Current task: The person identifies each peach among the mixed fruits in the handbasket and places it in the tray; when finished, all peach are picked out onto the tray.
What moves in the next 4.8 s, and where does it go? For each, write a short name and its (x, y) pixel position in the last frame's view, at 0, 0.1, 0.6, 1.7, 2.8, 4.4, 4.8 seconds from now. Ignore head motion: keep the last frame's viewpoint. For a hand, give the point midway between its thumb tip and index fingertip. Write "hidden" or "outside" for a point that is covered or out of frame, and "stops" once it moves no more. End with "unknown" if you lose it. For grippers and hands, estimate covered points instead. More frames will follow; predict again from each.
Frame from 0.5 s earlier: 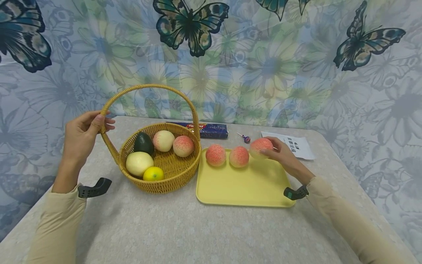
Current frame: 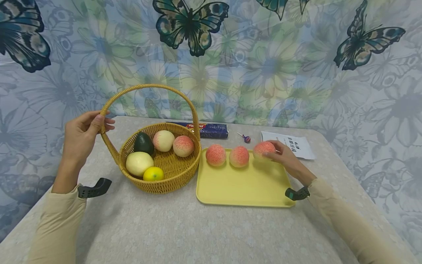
right hand: (258, 148) (259, 148) (259, 153) (257, 154) (252, 137) (179, 136) (171, 134)

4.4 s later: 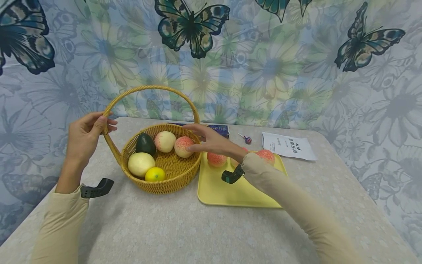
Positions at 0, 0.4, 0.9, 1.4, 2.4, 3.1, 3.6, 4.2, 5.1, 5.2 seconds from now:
right hand: (180, 137) (172, 134) (169, 133) (167, 133) (172, 144) (173, 148) (170, 148) (168, 147) (174, 145) (174, 145)

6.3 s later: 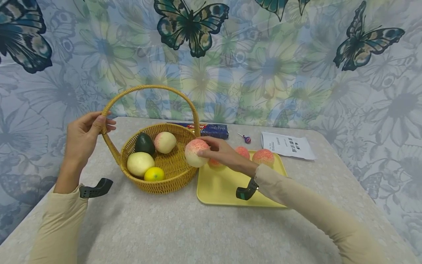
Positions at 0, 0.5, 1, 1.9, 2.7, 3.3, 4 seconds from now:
pink and cream peach: (197, 153) (206, 159) (212, 165) (217, 176) (217, 179) stops
right hand: (192, 145) (199, 151) (207, 158) (210, 169) (211, 172) stops

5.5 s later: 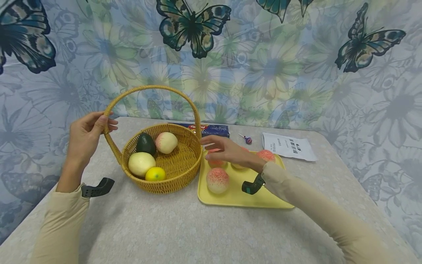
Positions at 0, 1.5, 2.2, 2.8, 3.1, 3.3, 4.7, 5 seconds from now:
right hand: (197, 149) (162, 129) (163, 126) (165, 128) (163, 129) (161, 129) (159, 141) (161, 143)

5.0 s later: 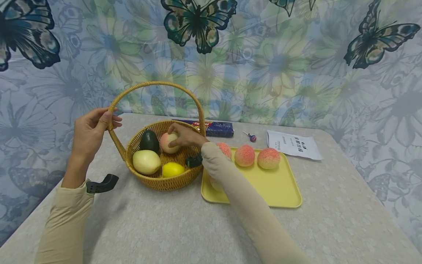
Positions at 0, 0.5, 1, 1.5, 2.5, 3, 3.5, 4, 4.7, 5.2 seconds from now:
pink and cream peach: (171, 142) (171, 145) (171, 146) (168, 144) (169, 146) (178, 148) (187, 148) (195, 151) (207, 153) (218, 154)
right hand: (164, 139) (165, 139) (165, 142) (161, 139) (162, 143) (171, 144) (181, 144) (190, 148) (202, 149) (213, 150)

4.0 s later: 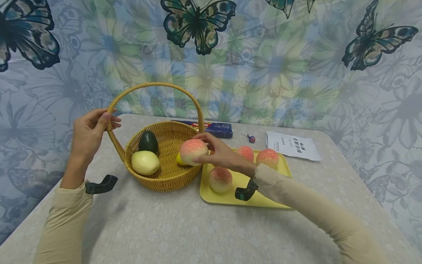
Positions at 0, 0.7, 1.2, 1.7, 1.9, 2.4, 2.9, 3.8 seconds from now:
pink and cream peach: (194, 152) (206, 153) (217, 155) (224, 157) (229, 159) (239, 159) (246, 164) (250, 176)
right hand: (189, 149) (201, 150) (212, 151) (220, 154) (224, 155) (234, 155) (242, 161) (246, 172)

